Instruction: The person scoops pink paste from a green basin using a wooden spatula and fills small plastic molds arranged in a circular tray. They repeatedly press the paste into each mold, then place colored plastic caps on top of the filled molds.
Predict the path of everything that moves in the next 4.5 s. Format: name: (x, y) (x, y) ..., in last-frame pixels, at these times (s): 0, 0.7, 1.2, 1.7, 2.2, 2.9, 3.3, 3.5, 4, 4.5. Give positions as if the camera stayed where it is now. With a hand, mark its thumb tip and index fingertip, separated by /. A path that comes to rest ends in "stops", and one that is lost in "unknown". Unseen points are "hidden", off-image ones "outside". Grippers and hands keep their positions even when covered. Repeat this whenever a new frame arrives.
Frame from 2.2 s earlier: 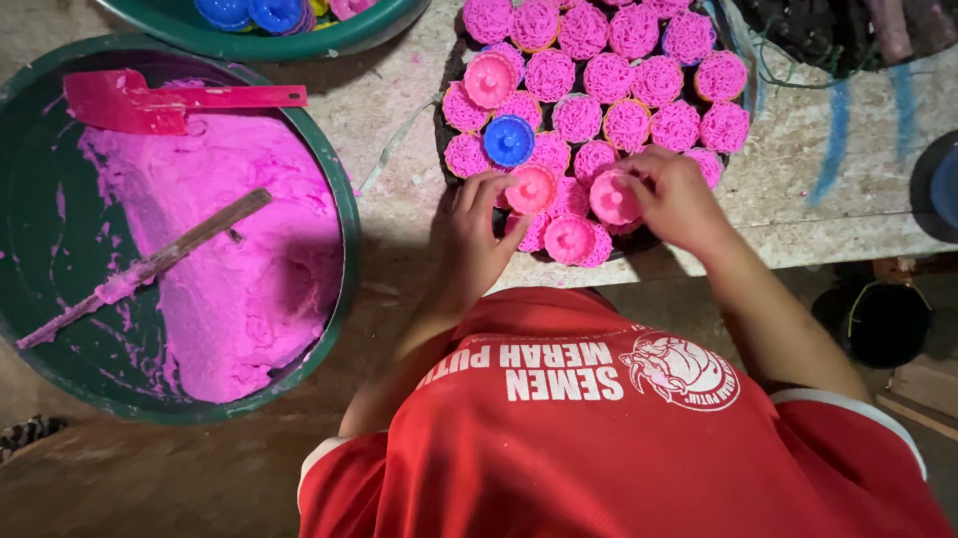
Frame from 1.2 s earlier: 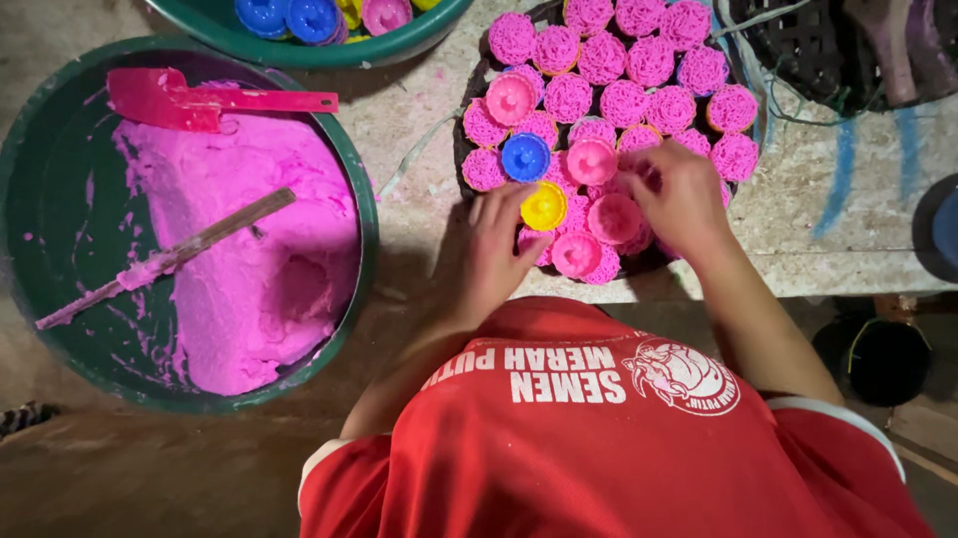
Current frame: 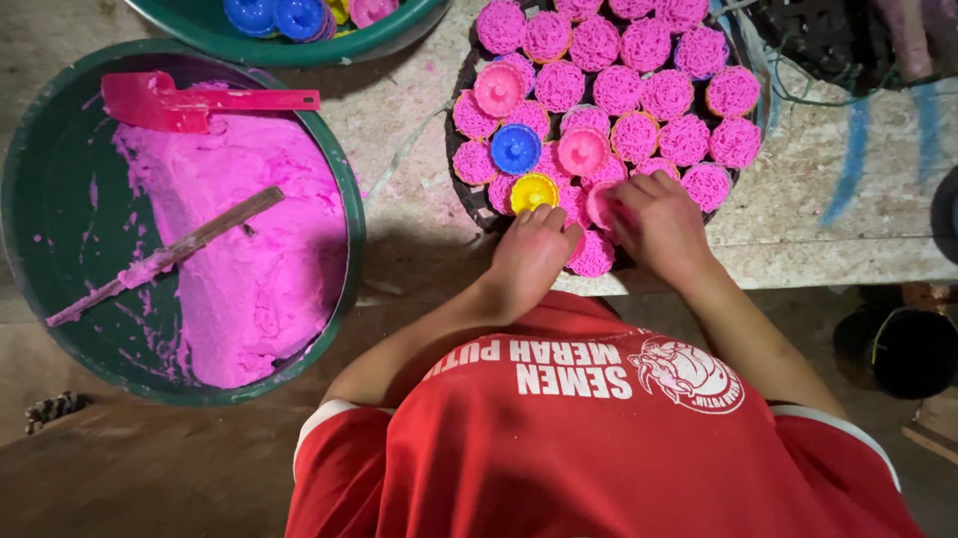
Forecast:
pink plastic mold: (605, 205) (567, 215) stops
pink plastic mold: (582, 151) (573, 160) hidden hidden hidden hidden (533, 168) stops
blue plastic mold: hidden hidden hidden hidden hidden outside (444, 338) (460, 359) (468, 167) (478, 14)
yellow plastic mold: hidden hidden hidden hidden hidden outside (468, 347) (481, 370) (491, 166) outside
stack of yellow, blue and pink molds: hidden hidden hidden hidden hidden hidden hidden (488, 254) (462, 255) (465, 259)
blue plastic mold: hidden hidden hidden hidden hidden hidden (408, 227) (441, 262) (420, 255) (429, 273)
left hand: (559, 244)/(562, 239) (503, 244)/(503, 216) (377, 330)/(371, 308) (95, 376)/(74, 357) (127, 374)/(110, 361) (228, 308)/(230, 285) (374, 208)/(434, 189) (417, 229)/(480, 226) (399, 227)/(458, 222) (411, 231)/(464, 226)
right hand: (607, 213)/(609, 195) (583, 170)/(582, 151) (442, 68)/(413, 36) outside (309, 2)/outside outside (476, 321)/(431, 310) (486, 337)/(437, 325) (502, 139)/(489, 137) outside

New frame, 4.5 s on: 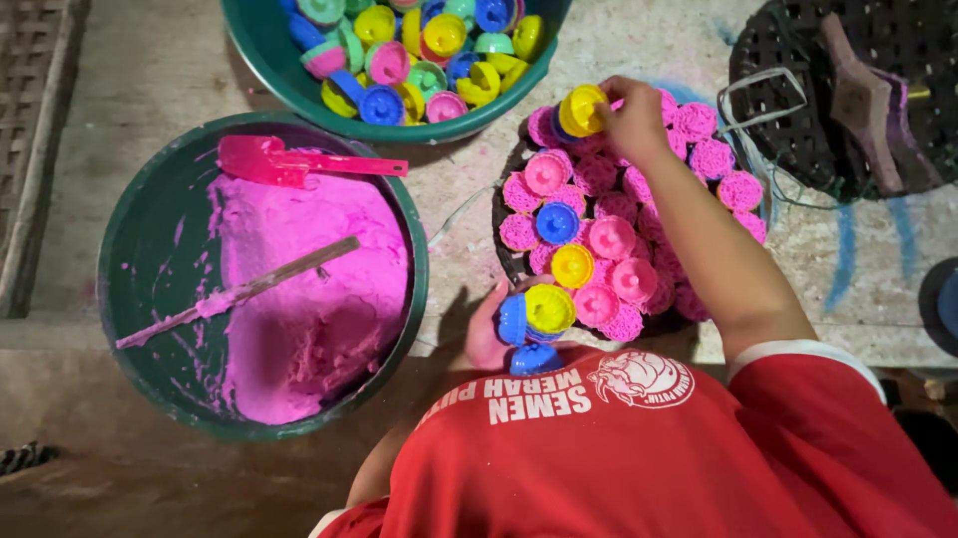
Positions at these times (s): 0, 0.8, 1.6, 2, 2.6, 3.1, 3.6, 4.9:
yellow plastic mold: (584, 109) (593, 155) (589, 160) stops
stack of yellow, blue and pink molds: (548, 309) (552, 306) (553, 306) (560, 301) (573, 307) (670, 247) (657, 215) hidden
blue plastic mold: (513, 320) (518, 314) (519, 316) (525, 310) (536, 323) (548, 319) (537, 316) (531, 306)
blue plastic mold: (534, 360) (542, 349) (537, 352) (544, 346) (554, 341) (571, 333) (560, 333) (540, 339)
left hand: (502, 282)/(549, 281) (509, 273)/(558, 274) (509, 275)/(556, 275) (516, 271)/(565, 273) (536, 290)/(564, 258) (557, 284)/(604, 279) (544, 283)/(591, 278) (526, 278)/(563, 282)
right hand: (602, 106)/(603, 95) (605, 146)/(606, 136) (587, 136)/(567, 117) (601, 212)/(598, 196) (575, 297)/(560, 279) (679, 237)/(670, 236) (674, 210)/(676, 203) (574, 275)/(552, 256)

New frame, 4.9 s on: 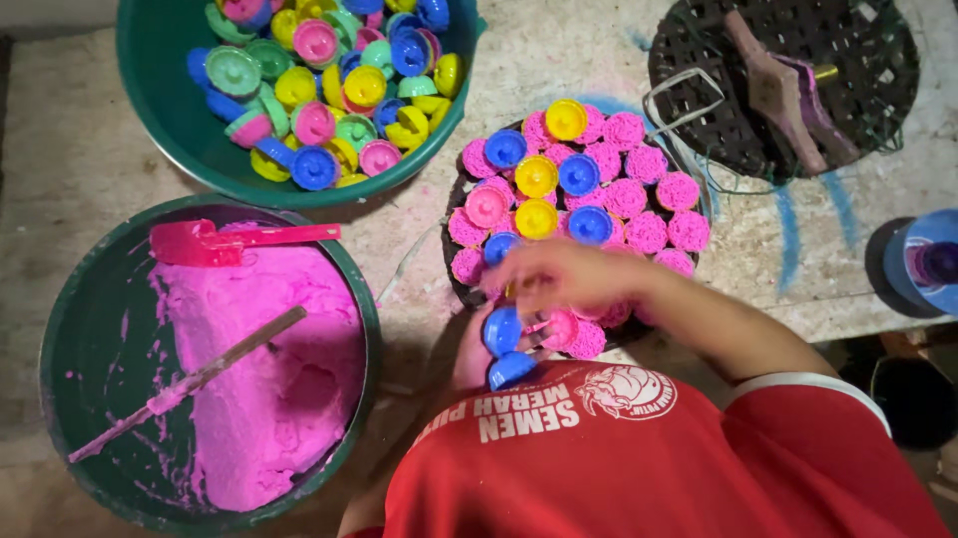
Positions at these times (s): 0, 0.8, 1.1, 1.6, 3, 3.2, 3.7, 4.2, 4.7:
blue plastic mold: (501, 329) (610, 115) (597, 130) stops
blue plastic mold: (510, 369) (497, 345) (497, 297) (652, 143) (624, 160) stops
pink plastic mold: hidden hidden hidden hidden (339, 140) (352, 79) (628, 133) (633, 204) (596, 319)
bunch of blue and yellow molds: hidden hidden hidden hidden (325, 192) (319, 145) (514, 197) (552, 189) (596, 242)
left hand: (490, 305)/(527, 301) (484, 310)/(515, 295) (484, 267)/(508, 249) (477, 286)/(501, 268) (322, 388)/(334, 352) (350, 338)/(353, 295) (506, 195)/(518, 157) (547, 182)/(557, 161) (594, 232)/(607, 214)
right hand: (533, 299)/(509, 283) (622, 109)/(630, 90) (524, 345)/(513, 324) (661, 165)/(654, 160) (326, 183)/(310, 168) (330, 137)/(308, 107) (608, 181)/(614, 168) (638, 240)/(649, 191) (635, 356)/(642, 303)

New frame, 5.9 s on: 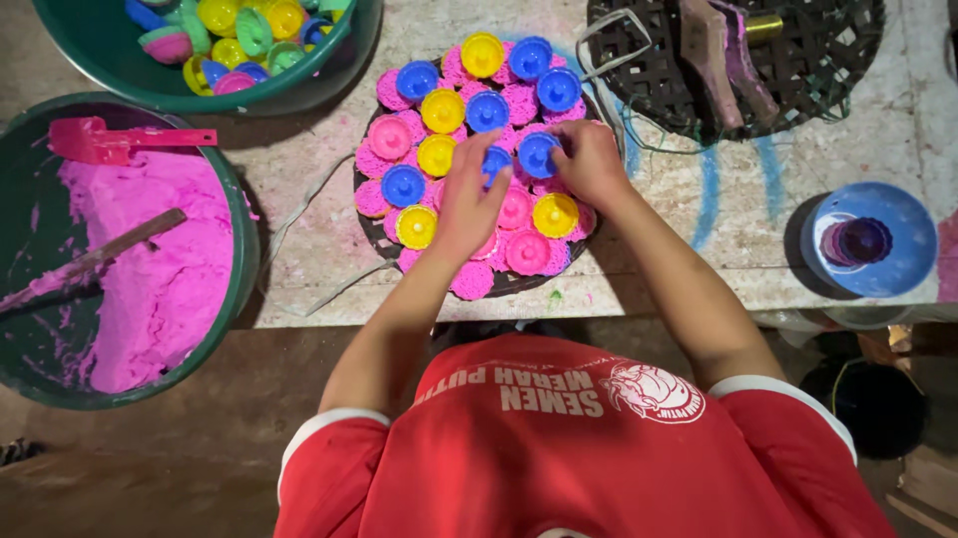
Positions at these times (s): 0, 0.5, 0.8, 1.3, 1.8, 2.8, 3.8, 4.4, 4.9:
bunch of pink and blue molds: hidden hidden hidden hidden (237, 102) outside (404, 184) (455, 170) (452, 170)
blue plastic mold: hidden hidden hidden hidden hidden (453, 59) (574, 162) (535, 162) (546, 175)
blue plastic mold: hidden hidden hidden hidden hidden hidden hidden (459, 152) (546, 119)
left hand: (505, 177)/(493, 140) (217, 230)/(193, 191) (154, 85)/(133, 55) (234, 110)/(239, 62) (246, 115)/(257, 86) outside (381, 144)/(419, 145) (447, 139)/(463, 129) (465, 112)/(482, 108)
right hand: (554, 148)/(552, 131) (431, 111)/(425, 85) (239, 44)/(229, 24) (209, 38)/(224, 18) (241, 36)/(261, 47) (462, 63)/(445, 52) (587, 151)/(586, 140) (516, 162)/(523, 123) (553, 111)/(558, 99)

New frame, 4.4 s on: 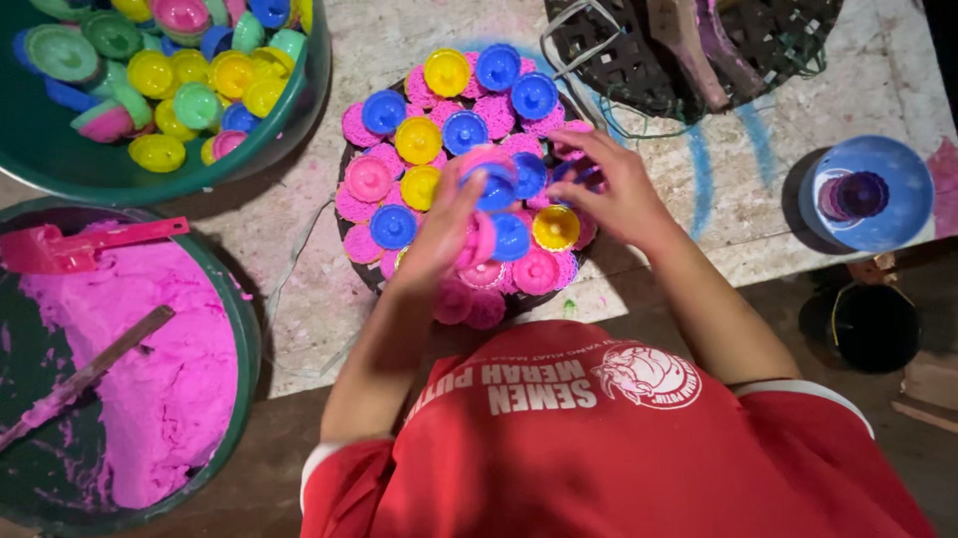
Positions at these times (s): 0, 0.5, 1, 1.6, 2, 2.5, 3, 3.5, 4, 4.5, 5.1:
blue plastic mold: (489, 187) (565, 129) (561, 122) (519, 134) (520, 127) (337, 71) (327, 114) (186, 108) (363, 242) hidden hidden
left hand: (478, 178)/(486, 160) (487, 143)/(497, 131) (464, 139)/(462, 122) (475, 129)/(474, 131) (467, 138)/(462, 117) (334, 68)/(337, 60) (320, 111)/(320, 98) (156, 83)/(148, 82) (349, 243)/(357, 223) (243, 260)/(206, 225) (525, 278)/(489, 221)
right hand: (558, 190)/(558, 147) (571, 119)/(574, 106) (561, 109)/(566, 96) (527, 118)/(528, 104) (526, 107)/(529, 91) (430, 65)/(420, 54) (445, 80)/(439, 67) (431, 74)/(418, 58) (488, 305)/(438, 261) (549, 54)/(561, 32) (713, 105)/(732, 65)

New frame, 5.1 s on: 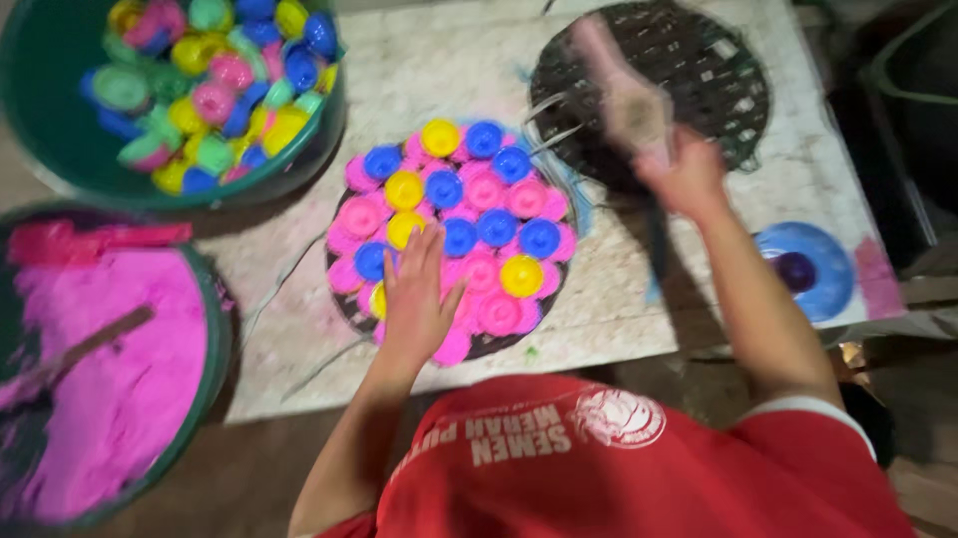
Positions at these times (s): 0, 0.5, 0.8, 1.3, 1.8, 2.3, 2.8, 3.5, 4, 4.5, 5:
wooden spatula: (52, 369) (52, 369) (52, 369) (52, 369) (52, 369) (30, 321) (151, 373) (83, 374) (61, 346) (23, 350) (32, 343)
wooden dough press: (636, 108) (470, 436) (386, 527) outside outside outside outside outside outside outside outside
left hand: (468, 279)/(440, 223) (486, 428)/(494, 391) (350, 511)/(355, 488) outside outside outside outside outside outside outside outside
right hand: (638, 155)/(653, 126) (574, 478)/(546, 377) outside outside outside outside (127, 401)/(61, 385) outside outside outside outside

